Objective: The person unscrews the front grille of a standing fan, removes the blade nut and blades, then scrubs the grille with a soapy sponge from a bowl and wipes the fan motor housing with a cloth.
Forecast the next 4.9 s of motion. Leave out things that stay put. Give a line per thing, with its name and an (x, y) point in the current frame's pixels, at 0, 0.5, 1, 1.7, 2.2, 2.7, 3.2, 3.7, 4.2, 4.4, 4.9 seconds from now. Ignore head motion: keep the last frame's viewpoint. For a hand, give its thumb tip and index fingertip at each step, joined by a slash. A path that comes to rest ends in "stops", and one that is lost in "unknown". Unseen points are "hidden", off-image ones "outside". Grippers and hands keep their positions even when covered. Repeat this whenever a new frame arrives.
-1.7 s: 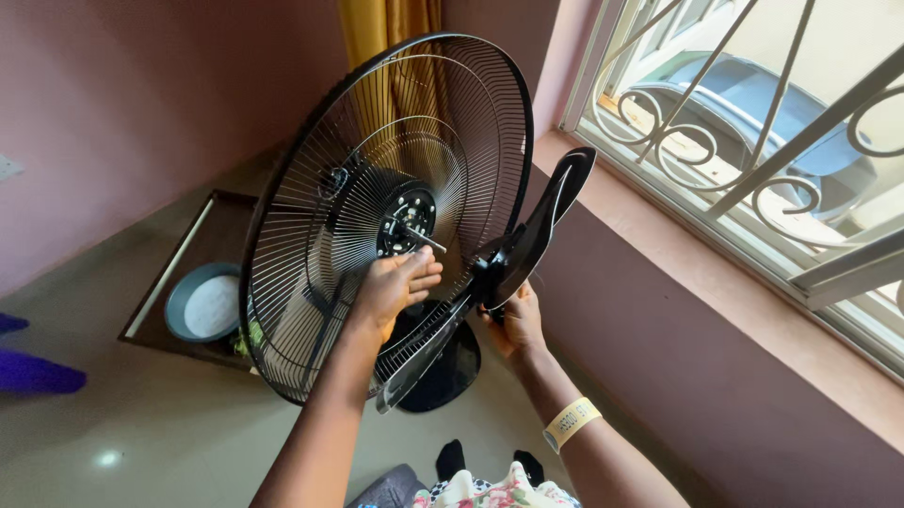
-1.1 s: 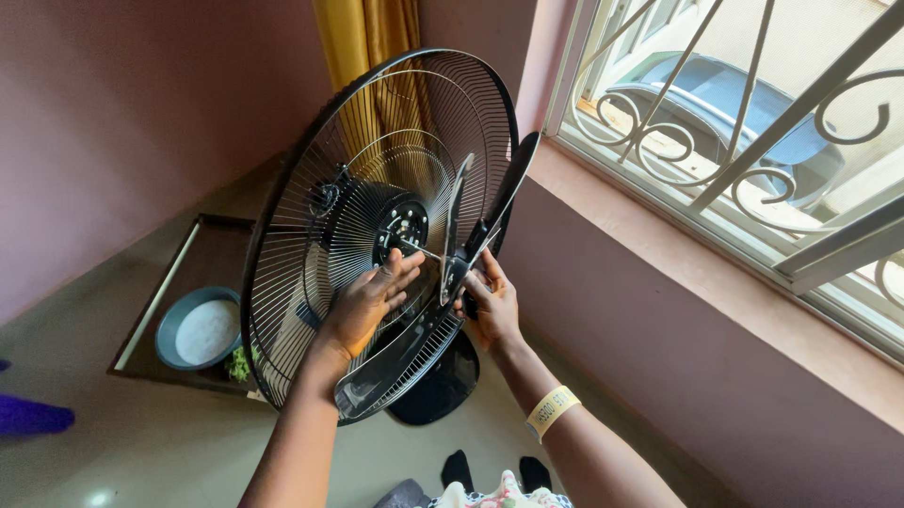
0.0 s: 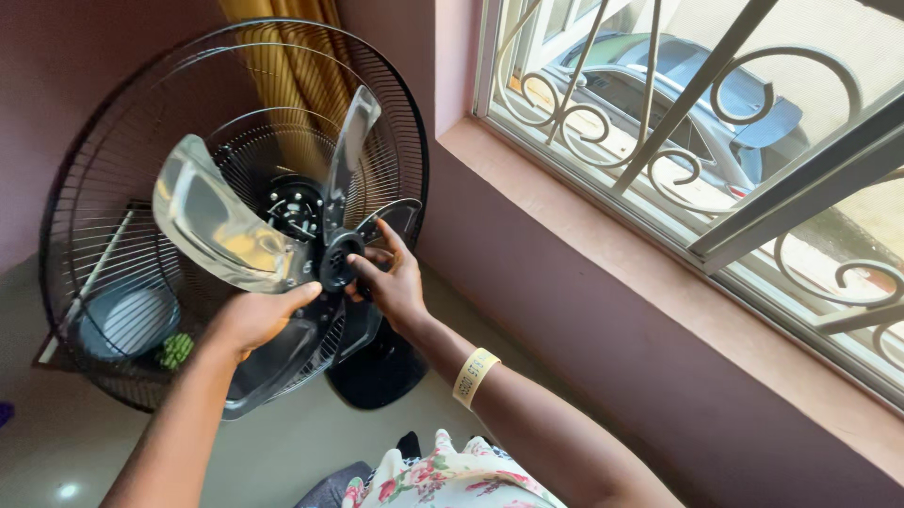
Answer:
five-blade fan propeller: (333, 261) (373, 293) (404, 303) (386, 268) (373, 256) (365, 247) (365, 245) (372, 239) (384, 243) (372, 241) (366, 240)
left hand: (317, 287)/(311, 286) (348, 325)/(332, 311) (400, 349)/(375, 320) (387, 296)/(380, 276) (369, 278)/(361, 266) (360, 275)/(340, 246) (359, 272)/(348, 249) (366, 265)/(351, 238) (299, 248)/(320, 232) (320, 226)/(339, 234) (331, 225)/(348, 236)
right hand: (352, 259)/(377, 216) (416, 273)/(406, 260) (435, 325)/(461, 308) (404, 283)/(421, 233) (389, 252)/(396, 225) (380, 248)/(390, 223) (384, 240)/(394, 215) (390, 233)/(399, 212) (398, 234)/(402, 216) (391, 235)/(397, 214) (382, 235)/(389, 212)

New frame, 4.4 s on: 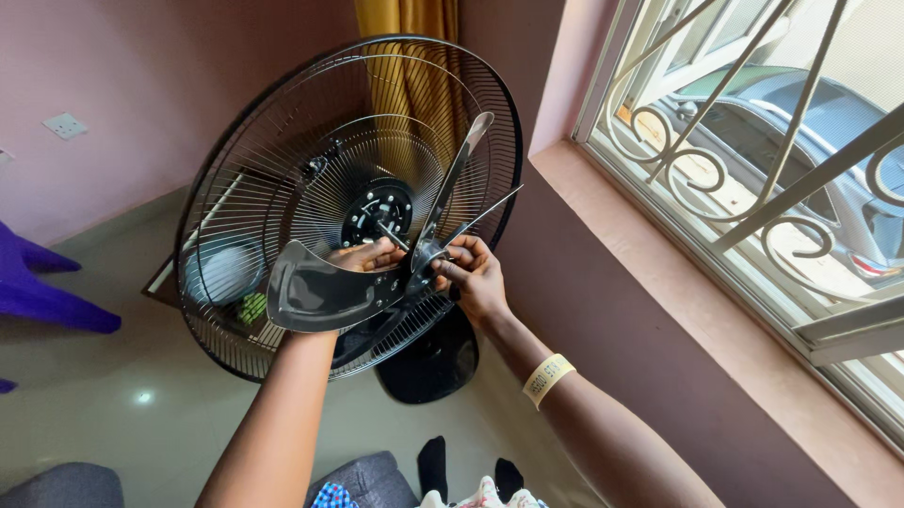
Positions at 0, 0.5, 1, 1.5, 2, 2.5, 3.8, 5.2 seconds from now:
five-blade fan propeller: (422, 262) (417, 260) (417, 259) (411, 256) (399, 251) (394, 244) (401, 247) (390, 247)
left hand: (381, 241)/(396, 250) (391, 238)/(403, 250) (382, 227)/(393, 237) (376, 220)/(387, 229) (361, 220)/(369, 227) (355, 265)/(364, 241) (349, 285)/(302, 278) (358, 232)/(349, 232)
right hand: (440, 261)/(450, 242) (432, 259)/(443, 239) (428, 257)/(438, 241) (424, 254)/(434, 244) (420, 249)/(432, 246) (405, 246)/(417, 247) (410, 271)/(428, 267) (402, 259)/(417, 246)

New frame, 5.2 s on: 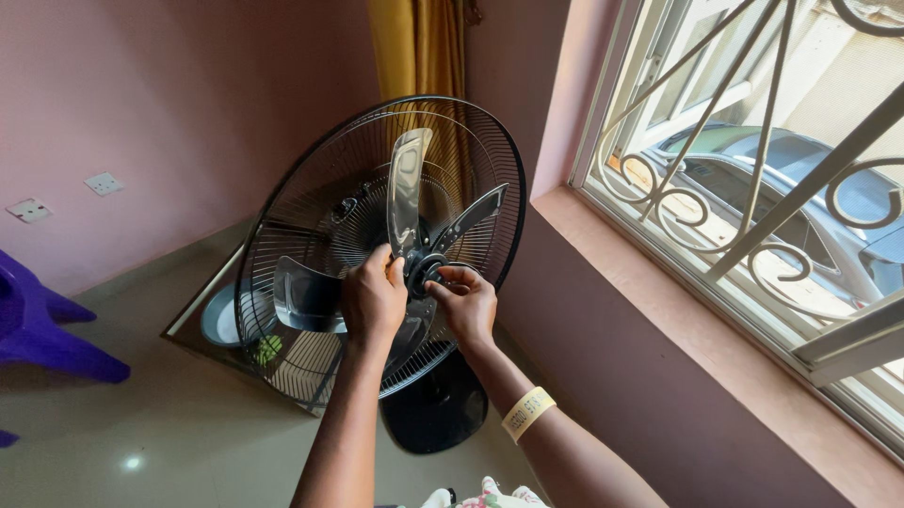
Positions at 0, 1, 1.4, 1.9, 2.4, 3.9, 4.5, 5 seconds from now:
black blade nut: hidden (447, 288) (441, 283) (434, 273) (433, 271) (431, 277) stops
left hand: (400, 258)/(392, 258) (433, 287)/(430, 278) (420, 281)/(437, 279) (411, 268)/(403, 252) (418, 258)/(402, 243) (405, 256)/(394, 266) stops
right hand: (431, 286)/(442, 275) (467, 294)/(452, 277) (452, 294)/(456, 263) (453, 284)/(458, 270) (422, 287)/(431, 269) (433, 283)/(437, 274) (447, 297)/(448, 257) (434, 291)/(437, 270)

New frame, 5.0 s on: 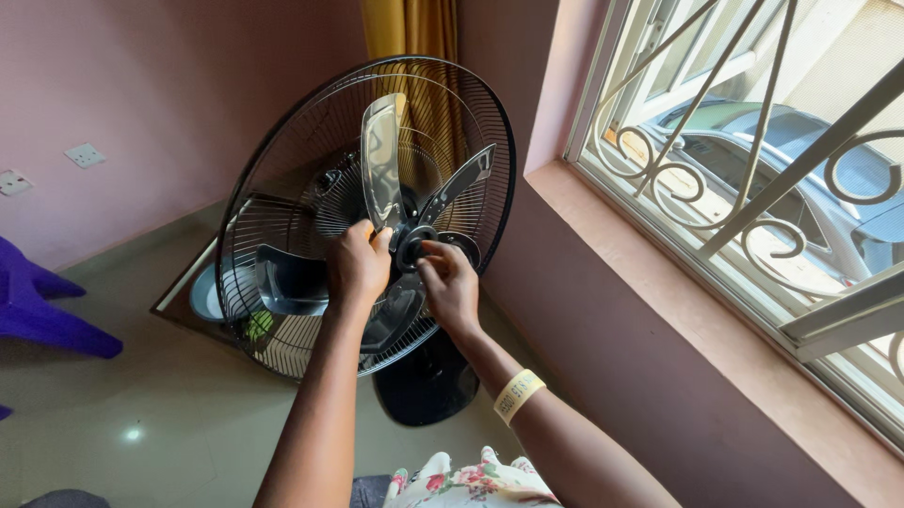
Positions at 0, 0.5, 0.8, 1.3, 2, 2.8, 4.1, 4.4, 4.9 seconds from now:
left hand: (389, 229)/(376, 243) (388, 228)/(371, 242) (386, 231)/(369, 246) (384, 234)/(369, 246) (384, 240)/(370, 256) (377, 258)/(374, 274) (378, 270)/(376, 285) (380, 261)/(369, 285) (381, 262)/(374, 281)
right hand: (420, 263)/(423, 242) (417, 254)/(426, 234) (410, 257)/(423, 238) (410, 254)/(423, 241) (407, 256)/(422, 243) (408, 264)/(425, 259) (414, 248)/(422, 257) (417, 268)/(419, 245) (434, 240)/(423, 273)

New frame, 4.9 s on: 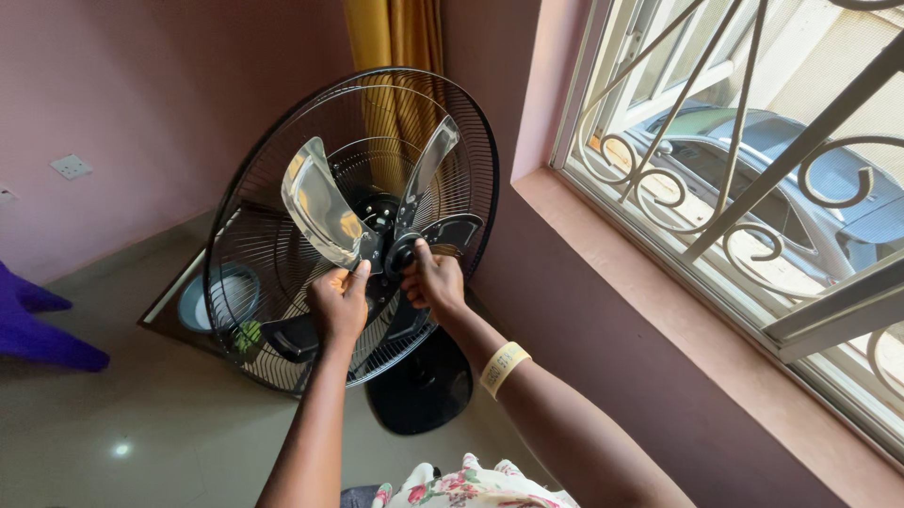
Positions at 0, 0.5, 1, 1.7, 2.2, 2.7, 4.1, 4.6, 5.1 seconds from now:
left hand: (366, 261)/(360, 280) (365, 260)/(359, 281) (366, 261)/(356, 284) (365, 259)/(356, 284) (363, 261)/(361, 276) (363, 262)/(361, 273) (355, 303)/(362, 308) (366, 380)/(369, 376) (358, 502)/(357, 493)
right hand: (418, 240)/(408, 272) (420, 263)/(416, 252) (413, 254)/(417, 251) (413, 253)/(419, 245) (394, 262)/(405, 247) (395, 254)/(406, 253) (453, 309)/(448, 275) (445, 352)/(440, 317) (418, 442)/(408, 408)

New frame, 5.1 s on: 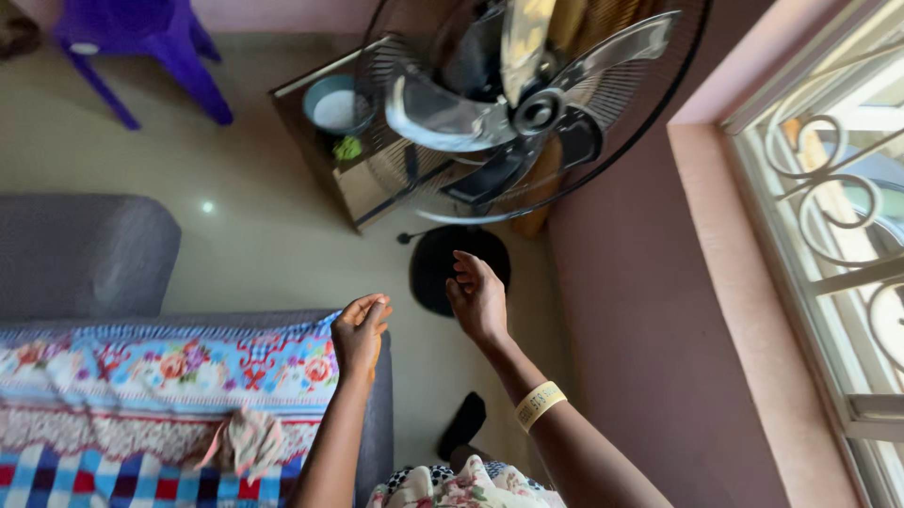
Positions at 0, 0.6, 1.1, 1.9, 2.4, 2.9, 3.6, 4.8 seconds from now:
round wire front grille: hidden outside outside outside outside outside (201, 280) (198, 124)
left hand: (379, 301)/(380, 297) (289, 458)/(290, 449) outside outside outside outside (21, 396)/(79, 382) (120, 156)/(124, 171)
right hand: (451, 283)/(457, 252) (342, 421)/(335, 392) (284, 486)/(268, 463) outside/(241, 493) outside/(252, 492) (315, 396)/(297, 360) (335, 233)/(343, 197) (178, 115)/(201, 107)

